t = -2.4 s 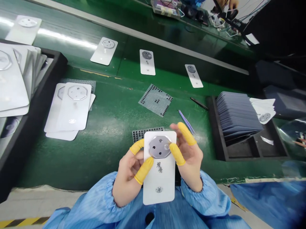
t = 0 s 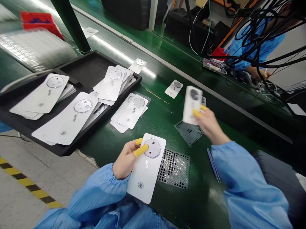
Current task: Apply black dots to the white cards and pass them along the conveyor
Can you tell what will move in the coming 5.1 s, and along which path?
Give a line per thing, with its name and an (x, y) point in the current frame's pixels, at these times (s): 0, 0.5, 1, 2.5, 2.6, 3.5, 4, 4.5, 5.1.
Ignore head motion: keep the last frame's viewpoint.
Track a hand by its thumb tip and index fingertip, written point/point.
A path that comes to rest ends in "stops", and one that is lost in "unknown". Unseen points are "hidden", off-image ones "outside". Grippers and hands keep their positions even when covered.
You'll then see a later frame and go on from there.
white card with octagonal camera ring: (147, 167) (132, 163) (143, 160) (144, 160) (144, 161) (143, 160) (160, 191) (188, 215) (203, 181)
white card with octagonal camera ring: (192, 105) (135, 112) stops
purple tweezers: (213, 165) (213, 165) (216, 155) (155, 149) (156, 150) (174, 129) stops
left hand: (152, 146)/(153, 143) (142, 149)/(142, 139) (135, 160)/(135, 165) (137, 161)/(138, 160) (137, 162)/(138, 160) (139, 159)/(137, 159) (161, 154)/(161, 164) (174, 159)/(175, 184) (182, 165)/(185, 156)
right hand: (192, 108)/(191, 105) (173, 132)/(172, 125) (212, 158)/(214, 154) (156, 152)/(149, 148) (157, 152)/(149, 152) (154, 148)/(151, 144) (177, 151)/(172, 140) (187, 159)/(178, 145) (217, 167)/(212, 158)

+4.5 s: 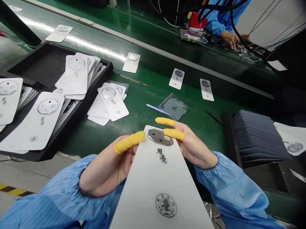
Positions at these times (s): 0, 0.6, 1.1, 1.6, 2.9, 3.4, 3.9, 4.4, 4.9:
white card with octagonal camera ring: (162, 175) (191, 149) (212, 140) stops
white card with octagonal camera ring: (207, 90) (207, 90) (206, 84) (206, 77) (100, 100) (102, 100) stops
white card with octagonal camera ring: (176, 79) (176, 79) (176, 79) (176, 79) (194, 79) (110, 121) (148, 156) (148, 159) (152, 155)
clear sheet of black dots: (167, 148) (167, 148) (167, 148) (167, 148) (167, 148) (162, 146) (164, 144) (166, 145) (171, 142)
left hand: (143, 131)/(151, 154) (166, 139)/(169, 131) (152, 138)/(160, 134) (152, 120)/(149, 109) (114, 111)/(110, 99) (114, 115)/(108, 104) (159, 149)/(158, 148) (154, 150)/(160, 147) (151, 154)/(142, 128)
right hand: (163, 131)/(157, 121) (202, 134)/(197, 128) unknown

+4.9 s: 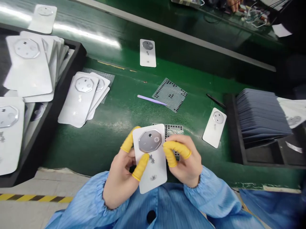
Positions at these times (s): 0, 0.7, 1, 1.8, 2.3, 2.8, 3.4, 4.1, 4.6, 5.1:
white card with octagonal camera ring: (151, 158) (157, 157) (157, 156) (152, 149) (149, 153) (152, 165) (145, 153) (155, 154) (156, 161) (159, 166)
left hand: (149, 158)/(135, 127) (153, 162)/(161, 153) (154, 162)/(162, 148) (151, 146)/(130, 121) (159, 150)/(158, 142) (162, 156)/(166, 154) (143, 155)/(116, 124) (154, 161)/(158, 141) (156, 164)/(160, 155) (162, 159)/(168, 149)
right hand: (167, 148)/(165, 144) (165, 165)/(159, 153) (165, 165)/(159, 153) (160, 153)/(156, 137) (167, 151)/(165, 140) (167, 153)/(160, 150) (165, 149)/(163, 144) (161, 162)/(156, 149) (160, 164)/(153, 146) (171, 147)/(175, 133)

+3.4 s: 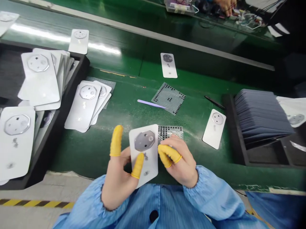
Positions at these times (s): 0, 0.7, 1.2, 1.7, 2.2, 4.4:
white card with octagonal camera ring: (144, 155) (155, 156) (156, 163) (159, 168) (157, 166) (221, 135)
white card with octagonal camera ring: (169, 66) (169, 66) (169, 66) (169, 66) (169, 66) (126, 143)
left hand: (143, 158)/(116, 128) (153, 163)/(156, 143) (156, 166)/(159, 157) (161, 161)/(165, 151) (162, 157)/(165, 152) (133, 138)/(132, 129)
right hand: (164, 152)/(161, 146) (160, 164)/(155, 152) (159, 166)/(152, 148) (169, 149)/(172, 135) (167, 152)/(173, 135) (162, 147)/(158, 143)

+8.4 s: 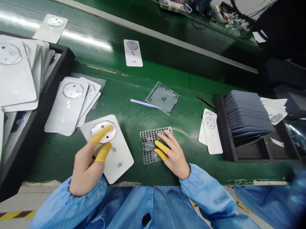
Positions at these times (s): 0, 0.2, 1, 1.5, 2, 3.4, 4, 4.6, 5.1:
white card with octagonal camera ring: (109, 148) (135, 160) (141, 164) (140, 162) (114, 157) (151, 163) (152, 166) (212, 137) hidden
white card with octagonal camera ring: (133, 53) (133, 53) (133, 53) (133, 53) (133, 53) (133, 53) (133, 53) (133, 53) (168, 57)
left hand: (117, 145)/(119, 135) (142, 151)/(143, 146) (144, 155)/(146, 160) (143, 154)/(145, 159) (119, 152)/(113, 133) unknown
right hand: (159, 149)/(156, 141) (161, 150)/(158, 144) (155, 152)/(148, 148) (152, 151)/(148, 144) (161, 144)/(156, 143) (153, 175)/(149, 151) (157, 154)/(163, 127) (215, 125)/(224, 113) (166, 74)/(179, 65)

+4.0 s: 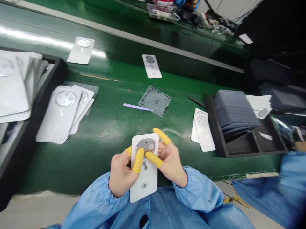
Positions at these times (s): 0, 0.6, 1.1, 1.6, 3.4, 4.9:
white card with octagonal camera ring: (144, 167) (204, 135) hidden hidden (198, 135) (198, 135)
white card with octagonal camera ring: (152, 66) (152, 66) (155, 66) (121, 72) (120, 161) (110, 146)
left hand: (142, 154)/(140, 157) (139, 149)/(138, 140) (135, 150)/(140, 145) (116, 139)/(103, 121) (124, 164)/(120, 143) (118, 149)/(110, 130)
right hand: (148, 155)/(154, 128) (204, 123)/(212, 111) (156, 78)/(167, 69) (143, 96)/(142, 92) (148, 150)/(141, 146) (152, 152)/(153, 136)

